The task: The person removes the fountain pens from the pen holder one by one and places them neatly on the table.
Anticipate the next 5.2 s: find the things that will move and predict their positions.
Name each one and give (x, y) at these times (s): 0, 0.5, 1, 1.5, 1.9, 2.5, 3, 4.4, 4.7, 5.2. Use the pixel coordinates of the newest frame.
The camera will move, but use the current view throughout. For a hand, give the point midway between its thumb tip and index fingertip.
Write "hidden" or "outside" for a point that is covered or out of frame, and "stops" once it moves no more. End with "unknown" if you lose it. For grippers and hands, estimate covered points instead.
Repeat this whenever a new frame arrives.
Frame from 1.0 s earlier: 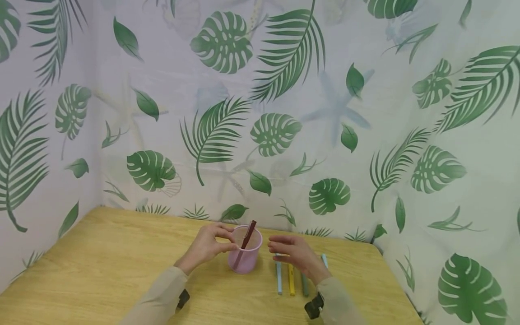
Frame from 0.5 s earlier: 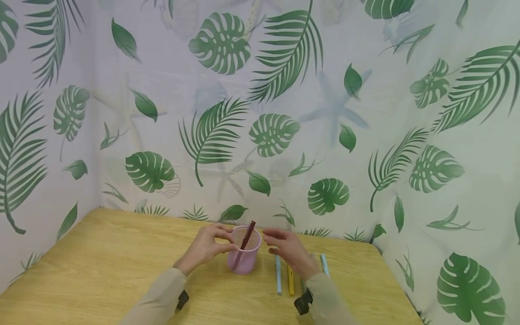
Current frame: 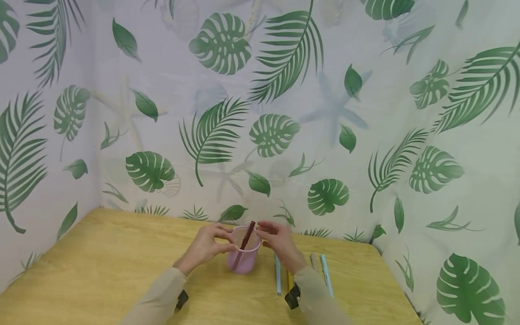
dark red fountain pen: (244, 245) (244, 245) (243, 244) (252, 237) (258, 235) (269, 233) (277, 230) (304, 250) (307, 253) (312, 256)
right hand: (265, 222) (259, 219) (259, 219) (267, 215) (276, 213) (289, 213) (296, 211) (312, 222) (313, 223) (316, 225)

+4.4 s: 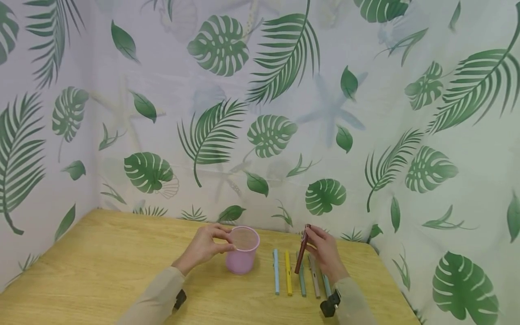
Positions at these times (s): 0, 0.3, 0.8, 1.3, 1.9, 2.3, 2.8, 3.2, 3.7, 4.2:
dark red fountain pen: (302, 249) (305, 252) (310, 256) (317, 261) (325, 265) (331, 271) (337, 277) stops
right hand: (309, 222) (311, 223) (314, 225) (319, 231) (324, 235) (329, 240) (334, 248) stops

